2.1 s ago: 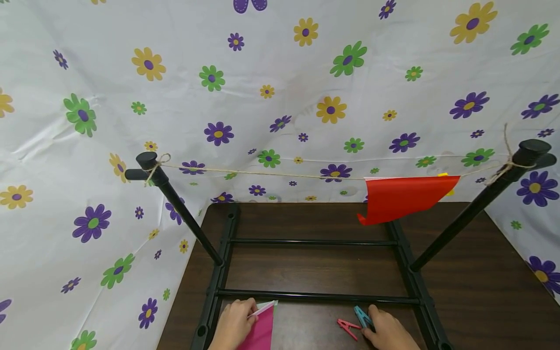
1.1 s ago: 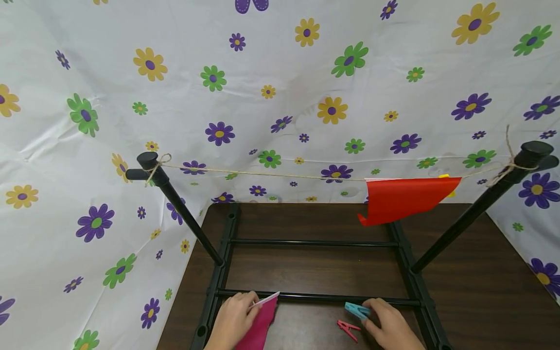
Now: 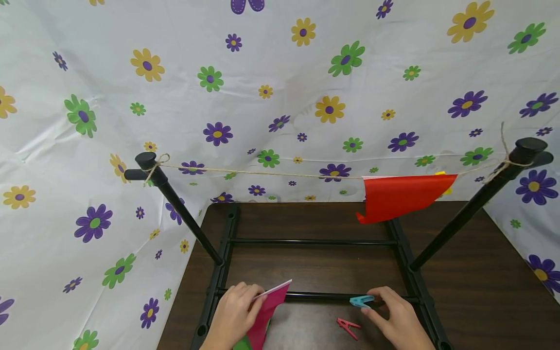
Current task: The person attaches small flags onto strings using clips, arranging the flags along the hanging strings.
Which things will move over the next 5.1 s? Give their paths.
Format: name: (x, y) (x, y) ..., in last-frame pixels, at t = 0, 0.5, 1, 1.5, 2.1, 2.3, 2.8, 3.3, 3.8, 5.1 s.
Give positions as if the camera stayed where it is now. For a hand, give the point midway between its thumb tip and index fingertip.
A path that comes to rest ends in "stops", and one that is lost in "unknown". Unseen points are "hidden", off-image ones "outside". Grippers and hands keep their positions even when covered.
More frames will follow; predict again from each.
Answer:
pink flag: (266, 311) (268, 304) (269, 293) (271, 286) (270, 283) (270, 281) (272, 281) (270, 278) (270, 273) (275, 266)
light blue clothespin: (361, 301) (365, 300) (366, 297) (368, 292) (372, 287) (372, 286) (374, 285) (379, 282) (386, 279) (392, 276)
left hand: (268, 300) (269, 297) (263, 290) (262, 287) (263, 284) (263, 284) (264, 284) (262, 282) (257, 280) (259, 274)
right hand: (369, 306) (374, 304) (376, 300) (378, 297) (383, 294) (386, 292) (388, 290) (395, 288) (404, 286) (412, 281)

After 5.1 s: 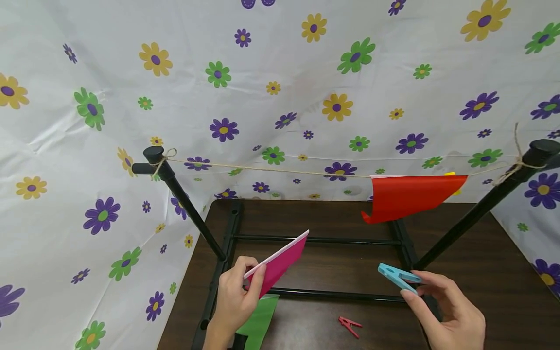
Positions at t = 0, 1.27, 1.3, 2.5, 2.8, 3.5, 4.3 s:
pink flag: (280, 263) (295, 251) (295, 251) (302, 240) (302, 239) (307, 231) (312, 222)
light blue clothespin: (397, 276) (395, 272) (395, 272) (401, 263) (400, 260) (398, 241) (395, 223)
left hand: (265, 271) (280, 252) (280, 252) (283, 240) (282, 239) (287, 228) (292, 213)
right hand: (418, 282) (414, 275) (413, 276) (423, 269) (423, 267) (420, 250) (417, 231)

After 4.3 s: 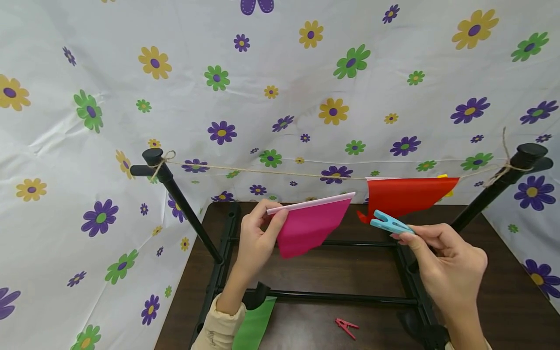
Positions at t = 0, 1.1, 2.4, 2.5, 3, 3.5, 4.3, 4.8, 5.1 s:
pink flag: (309, 224) (310, 212) (314, 205) (313, 203) (314, 200) (314, 198) (311, 201) stops
light blue clothespin: (390, 225) (395, 198) (379, 177) (378, 177) (375, 173) (369, 173) (364, 176) (361, 177) (360, 180)
left hand: (290, 214) (289, 197) (298, 187) (297, 186) (298, 182) stops
right hand: (411, 232) (419, 203) (405, 177) (404, 177) (399, 175) (393, 171) (385, 178) (382, 179) (378, 180)

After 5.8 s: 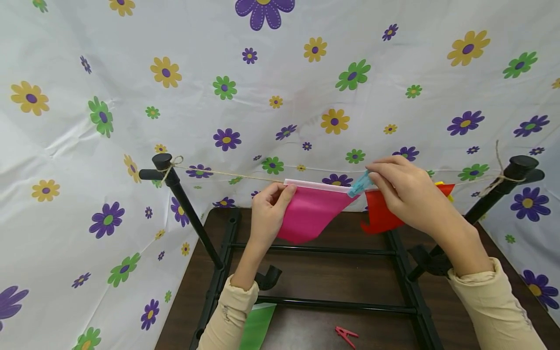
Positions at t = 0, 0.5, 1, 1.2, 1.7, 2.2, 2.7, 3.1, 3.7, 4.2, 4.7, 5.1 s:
light blue clothespin: (360, 185) (359, 200) stops
left hand: (299, 190) (297, 193) (294, 197) (294, 203) (287, 209) (284, 214) (283, 231) (285, 243) (292, 261) (292, 272) (290, 281) (291, 285)
right hand: (373, 176) (376, 174) (380, 175) (382, 176) (403, 205) (389, 229) (370, 244) (360, 255) (351, 277) (346, 286) (343, 294) (341, 297)

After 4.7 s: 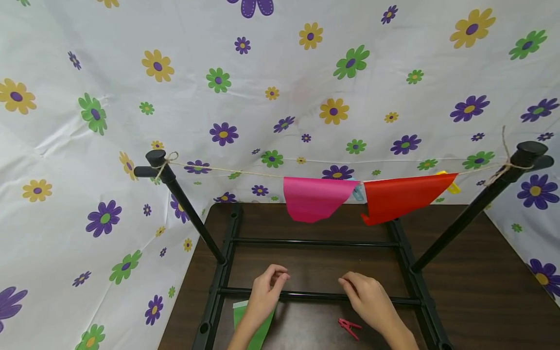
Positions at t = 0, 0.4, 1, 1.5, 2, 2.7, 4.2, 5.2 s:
pinkish-red clothespin: (349, 327) (349, 327) (349, 327) (349, 327) (349, 327) (347, 325) (348, 324) (343, 317)
left hand: (291, 275) (292, 280) (293, 287) (290, 293) (287, 298) (283, 305) (278, 310) (268, 307)
right hand: (345, 287) (343, 290) (344, 297) (345, 305) (347, 315) (349, 324) (354, 333) (349, 325)

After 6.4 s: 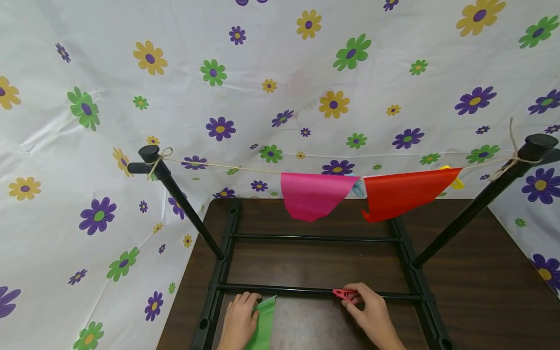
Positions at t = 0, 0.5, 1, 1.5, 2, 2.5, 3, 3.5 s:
green flag: (262, 323) (264, 325) (264, 319) (260, 307) (259, 298) (259, 291) stops
pinkish-red clothespin: (345, 295) (347, 290) (351, 286) (352, 287) (353, 286) (353, 287) (357, 286) (357, 283)
left hand: (263, 309) (262, 312) (266, 303) (264, 287) (257, 285) (255, 281) stops
right hand: (347, 299) (350, 293) (354, 290) (356, 289) (357, 289) (357, 289) (361, 285) (361, 285)

